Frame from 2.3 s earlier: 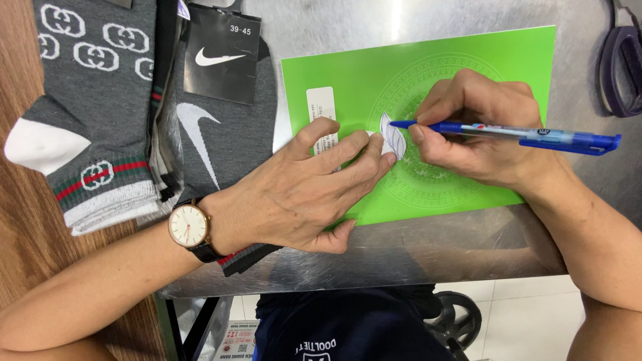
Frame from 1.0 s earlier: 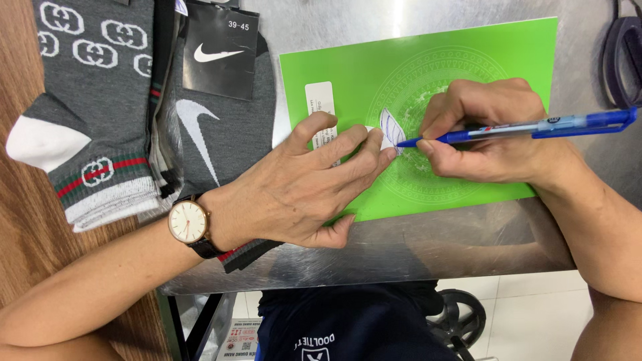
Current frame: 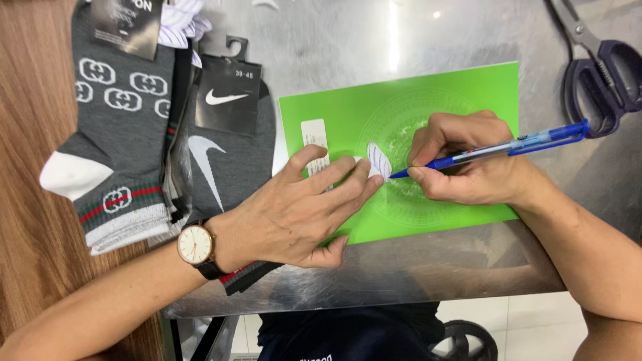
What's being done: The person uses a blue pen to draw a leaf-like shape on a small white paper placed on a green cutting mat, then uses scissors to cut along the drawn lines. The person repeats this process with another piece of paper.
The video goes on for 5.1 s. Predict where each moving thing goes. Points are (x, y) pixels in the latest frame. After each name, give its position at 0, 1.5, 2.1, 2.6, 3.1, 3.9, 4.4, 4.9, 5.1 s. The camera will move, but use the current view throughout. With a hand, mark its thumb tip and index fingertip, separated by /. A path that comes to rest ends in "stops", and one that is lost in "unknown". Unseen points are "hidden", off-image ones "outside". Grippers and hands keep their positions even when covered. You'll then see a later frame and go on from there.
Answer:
blue ballpoint pen: (490, 151) (499, 143) (489, 146) (487, 154) (499, 126) (490, 142) stops
small white leaf-shaped paper cutout: (376, 163) (375, 148) (376, 146) (378, 147) (383, 158) stops
left hand: (343, 237)/(378, 175) (353, 227)/(374, 164) (351, 227)/(373, 165) (350, 229)/(372, 166) (353, 241)/(377, 174) stops
right hand: (410, 172)/(428, 165) (416, 157)/(433, 149) (405, 153)/(422, 144) (411, 168)/(427, 159) (418, 143)/(433, 136) (406, 154)/(428, 150) (403, 147)/(425, 139) (405, 143)/(424, 136) (406, 151)/(424, 144)

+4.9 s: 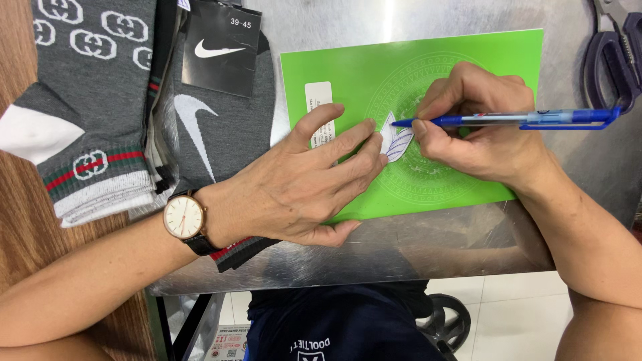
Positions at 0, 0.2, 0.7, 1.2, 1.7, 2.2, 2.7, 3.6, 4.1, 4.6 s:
blue ballpoint pen: (505, 119) (509, 123) (508, 124) (503, 121) (506, 125) (503, 132) (503, 124) (508, 135) (495, 136) (496, 129)
left hand: (355, 225)/(374, 156) (355, 225)/(374, 157) (354, 224)/(376, 152) (355, 227)/(372, 157) (355, 227)/(372, 157) (355, 227)/(374, 154) (355, 226)/(370, 156) (358, 227)/(371, 159) (356, 223)/(367, 158) (352, 223)/(364, 166)
right hand: (415, 124)/(437, 117) (416, 133)/(437, 126) (416, 137)/(437, 132) (412, 126)/(436, 118) (414, 131)/(438, 126) (411, 146)/(433, 142) (411, 137)/(431, 132) (416, 151)/(436, 146) (405, 152)/(426, 147) (404, 136)/(427, 131)

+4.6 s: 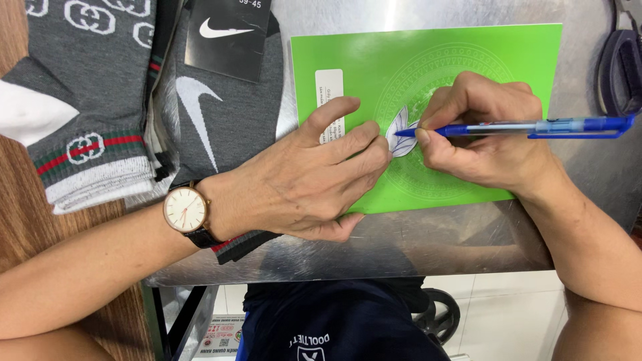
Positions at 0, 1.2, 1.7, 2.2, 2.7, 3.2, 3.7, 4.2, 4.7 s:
blue ballpoint pen: (513, 128) (510, 149) (518, 163) (507, 168) (509, 159) (514, 132) (516, 125) (514, 136) (519, 137)
right hand: (415, 130)/(440, 126) (411, 151)/(435, 142) (418, 143)/(442, 143) (410, 145)/(436, 144) (408, 146)/(437, 145) (414, 125)/(442, 127) (411, 125)/(438, 126) (411, 139)/(435, 138) (419, 143)/(441, 142)

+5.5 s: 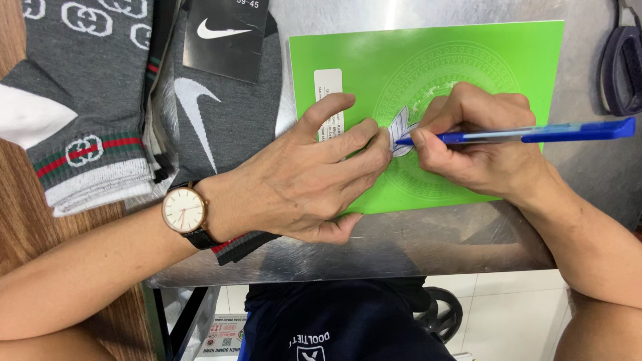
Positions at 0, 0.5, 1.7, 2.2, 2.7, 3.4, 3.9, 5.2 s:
blue ballpoint pen: (515, 134) (512, 138) (527, 134) (509, 145) (503, 146) (503, 141) (502, 139) (508, 132)
small white leaf-shaped paper cutout: (400, 134) (400, 133) (384, 134) (382, 134) (386, 144) stops
left hand: (357, 217)/(370, 159) (355, 217)/(367, 159) (354, 215)/(379, 154) (359, 217)/(366, 158) (353, 219)/(352, 166) (350, 217)/(350, 173) (351, 216)/(362, 161) (352, 217)/(383, 146)
right hand: (413, 135)/(438, 137) (409, 141)/(432, 140) (424, 140)/(445, 135) (410, 142)/(435, 135) (407, 143)/(432, 132) (406, 134)/(431, 125) stops

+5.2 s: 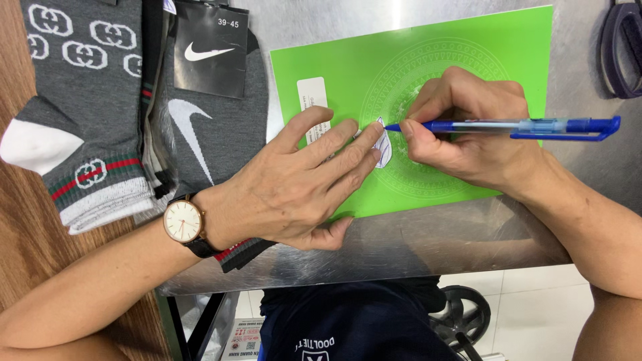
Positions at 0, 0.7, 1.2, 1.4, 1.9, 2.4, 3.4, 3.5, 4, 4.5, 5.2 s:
blue ballpoint pen: (502, 126) (506, 132) (505, 135) (506, 138) (505, 148) (516, 116) (493, 139) (498, 138) (498, 137) (498, 131) (493, 130)
left hand: (348, 219)/(374, 147) (347, 216)/(373, 148) (349, 213)/(372, 149) (350, 215)/(372, 148) (350, 215)/(372, 146) (348, 225)/(375, 152) (351, 227)/(373, 151) (350, 226)/(365, 155) (349, 227)/(359, 162) (348, 226)/(357, 166) (349, 227)/(355, 170)
right hand: (401, 129)/(425, 122) (404, 138)/(429, 133) (404, 138)/(429, 134) (407, 143)/(432, 140) (402, 152)/(428, 149) (418, 127)/(441, 118) (396, 146)/(420, 134) (401, 145)/(423, 135) (400, 150)/(423, 140) (398, 141)/(421, 130) (396, 136)/(422, 125)

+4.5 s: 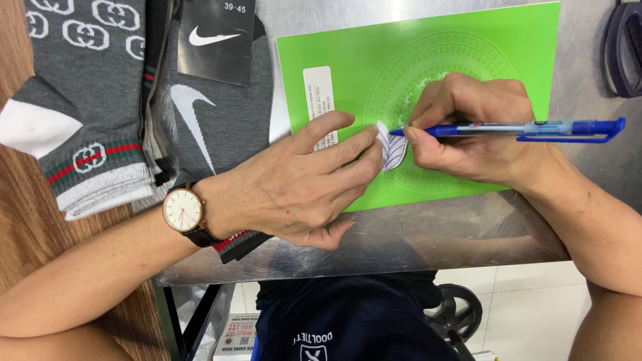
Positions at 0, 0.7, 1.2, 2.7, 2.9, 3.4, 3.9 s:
right hand: (404, 138)/(428, 128) (402, 133)/(429, 122) (404, 132)/(429, 126) (401, 125)/(426, 119) (402, 126)/(427, 120) (406, 124)/(433, 117) (401, 135)/(427, 123)

